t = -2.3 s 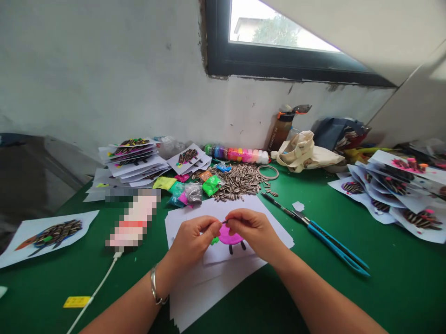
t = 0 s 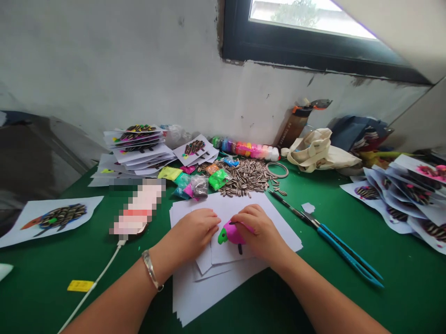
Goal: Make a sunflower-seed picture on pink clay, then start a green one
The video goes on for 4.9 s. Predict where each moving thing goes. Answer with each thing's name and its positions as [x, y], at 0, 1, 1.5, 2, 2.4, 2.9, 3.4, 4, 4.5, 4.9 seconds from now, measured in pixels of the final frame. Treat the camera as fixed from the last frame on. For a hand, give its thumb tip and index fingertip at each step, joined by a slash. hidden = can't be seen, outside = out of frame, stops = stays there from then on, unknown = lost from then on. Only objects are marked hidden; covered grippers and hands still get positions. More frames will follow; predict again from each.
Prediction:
yellow clay packet: [169, 173] [169, 173] [169, 173] [169, 173] [169, 173] [165, 177] [214, 181] [226, 211] [228, 229] [230, 240]
clear bag of dark clay: [199, 186] [199, 186] [205, 187] [211, 189] [213, 195] [211, 191] [210, 188] stops
left hand: [218, 227]/[223, 229] [205, 209]/[205, 218] [204, 213]/[206, 218] [205, 213]/[209, 214] [205, 213]/[212, 211] [204, 214]/[210, 213] [208, 198]/[212, 210] [231, 215]/[226, 217] [236, 224]/[231, 231] [239, 228]/[228, 245]
right hand: [238, 222]/[229, 223] [245, 193]/[238, 192] [198, 185]/[193, 182] [202, 174]/[199, 179] [191, 178]/[191, 180] [167, 181]/[168, 173] [216, 184]/[211, 184] [235, 212]/[233, 209] [237, 218]/[234, 206] [237, 220]/[235, 226]

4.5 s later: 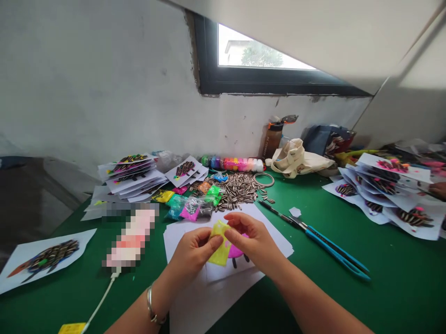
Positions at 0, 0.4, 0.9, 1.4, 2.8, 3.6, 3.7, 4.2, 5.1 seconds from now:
yellow clay packet: [220, 244] [223, 254] [221, 250] [224, 252] [201, 225] [196, 218] [196, 217] [184, 217] [188, 217]
small yellow clay piece: hidden hidden hidden hidden [223, 244] [238, 221] [238, 220] [240, 217] [244, 216]
left hand: [226, 237]/[224, 246] [229, 241]/[222, 259] [226, 237]/[223, 253] [227, 240]/[226, 252] [200, 216]/[200, 224] [195, 214]/[196, 218] [195, 214]/[195, 216] [191, 213]/[190, 207] [197, 218]/[199, 216]
right hand: [226, 231]/[224, 221] [226, 233]/[226, 239] [229, 237]/[232, 250] [230, 242]/[228, 248] [224, 247]/[221, 246] [240, 219]/[242, 224] [238, 221]/[241, 223] [241, 217]/[238, 216] [244, 216]/[240, 213]

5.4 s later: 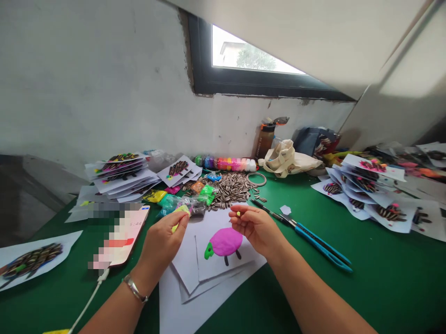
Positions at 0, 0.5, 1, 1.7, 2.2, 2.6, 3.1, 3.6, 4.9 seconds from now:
yellow clay packet: [180, 216] [182, 215] [183, 214] [183, 227] [184, 225] [184, 214] [176, 217] stops
left hand: [188, 217]/[190, 216] [186, 217]/[187, 212] [185, 220]/[186, 211] [192, 222]/[195, 214] [192, 222]/[194, 216] [193, 223]/[197, 219] [203, 232]/[209, 232] [201, 232]/[205, 231] [205, 235]/[209, 236]
right hand: [240, 218]/[233, 208] [241, 208]/[237, 203] [241, 205]/[239, 211] [236, 212]/[236, 209] [238, 206]/[236, 215] [233, 214]/[232, 211] [232, 214]/[231, 214] [231, 217]/[230, 216] [233, 213]/[232, 222]

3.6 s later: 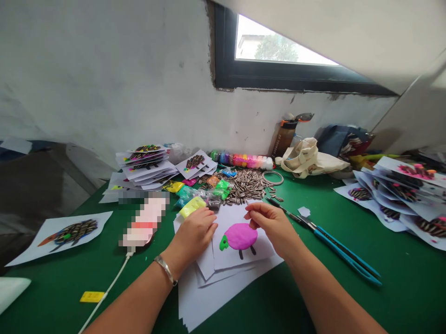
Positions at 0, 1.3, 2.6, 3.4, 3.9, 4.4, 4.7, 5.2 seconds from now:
left hand: [217, 222]/[220, 222] [221, 226]/[224, 227] [222, 231]/[222, 237] [221, 232]/[220, 240] [218, 231]/[219, 239] [216, 231]/[217, 239] [214, 232]/[218, 238] [213, 233]/[218, 238]
right hand: [248, 211]/[246, 210] [250, 207]/[249, 216] [242, 217]/[247, 222] [243, 218]/[240, 218] [228, 232]/[221, 238] [220, 238]/[219, 243] [224, 240]/[216, 240] [227, 242]/[214, 242]

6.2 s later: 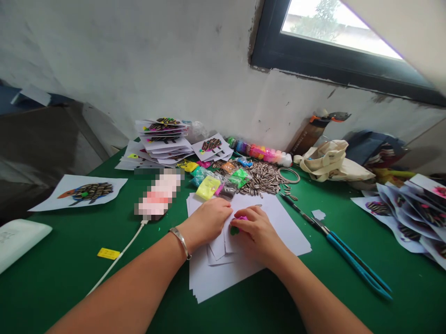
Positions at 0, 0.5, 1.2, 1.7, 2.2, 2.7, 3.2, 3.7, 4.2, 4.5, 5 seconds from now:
striped sunflower seed: hidden hidden [258, 204] [257, 203] [259, 206] [243, 218] [239, 220] [240, 220] stops
left hand: [228, 216]/[229, 223] [228, 214]/[231, 220] [226, 213]/[233, 218] [227, 211]/[233, 217] [228, 216]/[238, 221] [234, 218]/[241, 222] [233, 219]/[239, 225] [233, 220]/[238, 229] [233, 220]/[240, 228] [231, 220]/[239, 230] [229, 221]/[243, 227]
right hand: [240, 227]/[229, 229] [241, 227]/[228, 228] [280, 203]/[271, 200] [260, 202]/[255, 206] [263, 209]/[257, 209] [248, 217]/[244, 222] [245, 215]/[242, 223] [245, 218]/[246, 229] [247, 215]/[242, 215] [250, 217]/[249, 225] [251, 217]/[251, 226]

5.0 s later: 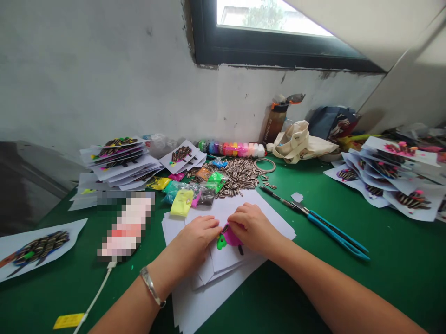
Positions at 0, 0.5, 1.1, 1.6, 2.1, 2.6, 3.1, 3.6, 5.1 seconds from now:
striped sunflower seed: hidden hidden hidden [233, 191] [227, 231] stops
left hand: [210, 235]/[226, 236] [207, 236]/[223, 240] stops
right hand: [232, 223]/[235, 233] [236, 216]/[235, 226] [228, 192]/[228, 195] [237, 191]/[233, 193] [234, 230]/[226, 234] [233, 229]/[227, 233] [229, 229]/[229, 238] [232, 229]/[228, 236] [238, 229]/[231, 234]

